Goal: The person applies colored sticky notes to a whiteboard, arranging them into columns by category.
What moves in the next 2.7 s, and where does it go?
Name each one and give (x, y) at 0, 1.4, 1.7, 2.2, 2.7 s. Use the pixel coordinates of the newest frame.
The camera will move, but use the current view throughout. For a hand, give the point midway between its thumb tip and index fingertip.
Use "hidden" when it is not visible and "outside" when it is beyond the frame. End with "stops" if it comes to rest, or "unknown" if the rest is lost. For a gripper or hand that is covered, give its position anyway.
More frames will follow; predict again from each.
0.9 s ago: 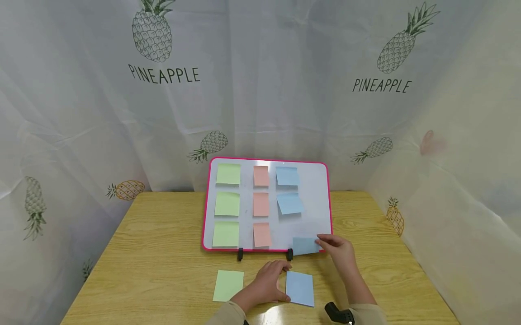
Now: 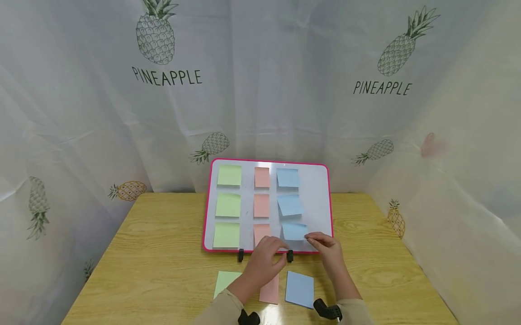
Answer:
left hand: (289, 256) (289, 243) stops
right hand: (310, 241) (300, 244) stops

